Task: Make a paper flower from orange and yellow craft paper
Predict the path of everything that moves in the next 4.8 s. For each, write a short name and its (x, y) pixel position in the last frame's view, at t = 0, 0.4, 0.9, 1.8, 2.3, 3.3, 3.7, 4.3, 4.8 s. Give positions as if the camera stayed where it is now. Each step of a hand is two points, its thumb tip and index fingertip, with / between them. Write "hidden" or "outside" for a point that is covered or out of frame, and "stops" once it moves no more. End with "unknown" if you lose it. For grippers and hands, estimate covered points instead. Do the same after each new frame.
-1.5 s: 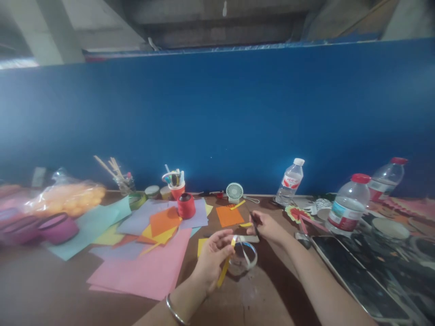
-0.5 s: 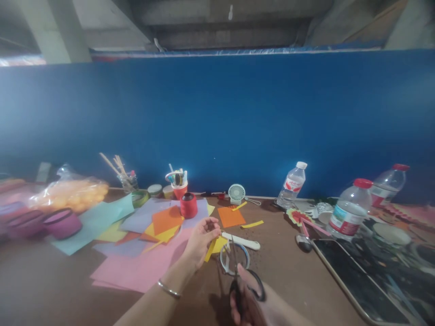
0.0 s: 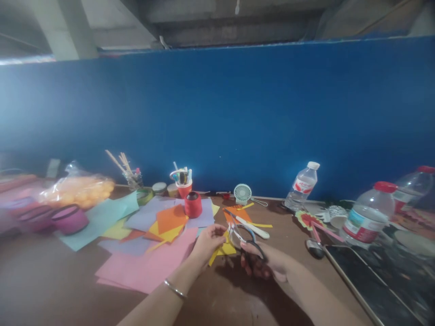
thin roll of double-sided tape: (242, 237) (238, 228) (234, 221) (232, 221) (232, 222) stops
right hand: (240, 240)/(242, 263) (239, 252)/(246, 262) (243, 256)/(250, 268) (243, 255)/(253, 269) (242, 255)/(254, 268) stops

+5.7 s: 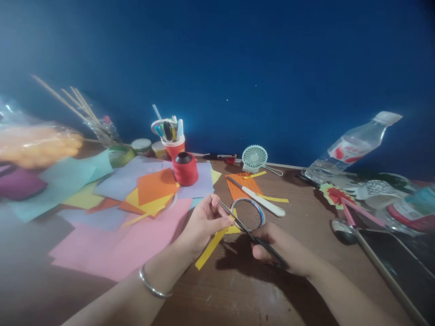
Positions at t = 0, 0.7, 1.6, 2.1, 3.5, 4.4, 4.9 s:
black-handled scissors: (249, 235) (285, 213) (414, 233) stops
thin roll of double-sided tape: (247, 215) (247, 214) (233, 219) (202, 218) stops
long yellow paper strip: (212, 245) (216, 244) (186, 202) (244, 233) (241, 220) (246, 220) (246, 216)
left hand: (235, 220)/(218, 208) (238, 221)/(218, 211) (200, 191)/(183, 189) (242, 232)/(242, 230) (246, 209)/(231, 201) (252, 220)/(249, 224) (248, 216)/(247, 219)
right hand: (251, 252)/(267, 258) (257, 211)/(261, 198) (259, 220)/(256, 216) (251, 220)/(241, 209) (238, 230)/(241, 231) (260, 220)/(251, 221) (256, 215)/(252, 217)

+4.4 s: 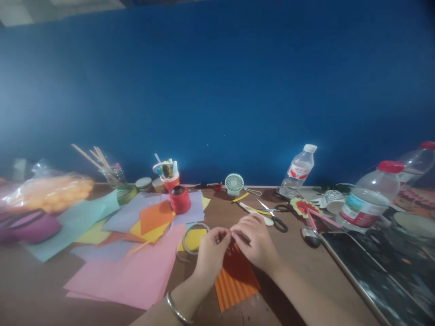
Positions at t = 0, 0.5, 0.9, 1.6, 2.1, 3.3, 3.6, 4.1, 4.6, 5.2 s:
long yellow paper strip: (228, 235) (229, 232) (229, 231) (231, 234) (232, 232) (231, 230) (229, 226) (223, 217) (224, 223) (229, 243)
white tape backing strip: hidden hidden hidden hidden hidden hidden (238, 223) (248, 214) (264, 204) (265, 204)
left hand: (233, 234)/(232, 238) (229, 231)/(230, 235) (229, 231)/(231, 235) (229, 234)/(231, 238) (229, 233)/(232, 236) (230, 231)/(230, 234) (226, 227)/(223, 228) (211, 219)/(211, 220) (216, 224)/(217, 226) (228, 247)/(232, 248)
right hand: (238, 233)/(232, 234) (235, 229)/(233, 232) (237, 234)/(233, 234) (236, 233)/(235, 236) (237, 232)/(234, 235) (237, 227)/(236, 233) (243, 219)/(244, 224) (259, 210)/(259, 210) (271, 205)/(273, 208) (239, 239)/(239, 237)

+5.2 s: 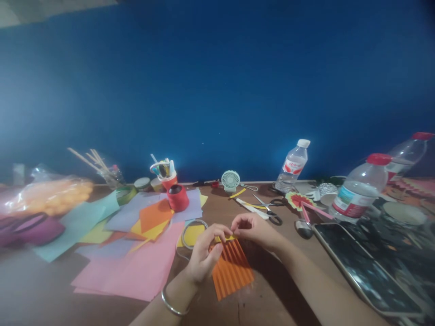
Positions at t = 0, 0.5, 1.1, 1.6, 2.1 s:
long yellow paper strip: (224, 238) (227, 229) (226, 225) (227, 230) hidden
left hand: (223, 242)/(227, 243) (219, 225)/(214, 223) (218, 224)/(211, 219) (217, 227)/(215, 220) (219, 285)/(226, 271)
right hand: (234, 234)/(234, 232) (237, 223)/(237, 223) (239, 217)/(236, 215) (228, 229)/(229, 232) (237, 217)/(234, 220)

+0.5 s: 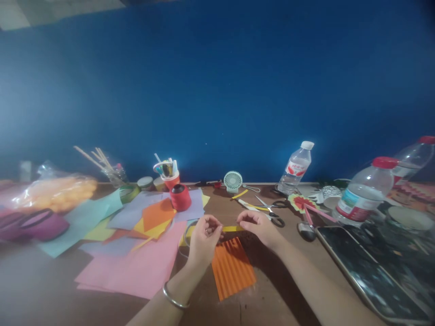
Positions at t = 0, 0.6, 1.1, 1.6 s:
left hand: (222, 226)/(216, 223) (221, 224)/(214, 219) (219, 228)/(217, 220) (221, 286)/(228, 272)
right hand: (240, 224)/(240, 224) (242, 218)/(239, 216) (231, 229)/(231, 232) (240, 218)/(237, 221)

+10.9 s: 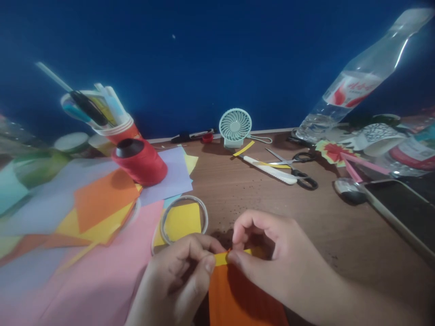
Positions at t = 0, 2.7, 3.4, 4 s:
pleated orange paper: (241, 297) (236, 293) (232, 294) (229, 292)
left hand: (212, 255)/(215, 278) (229, 261)/(210, 243) (228, 259)/(198, 258) (224, 254)/(191, 262)

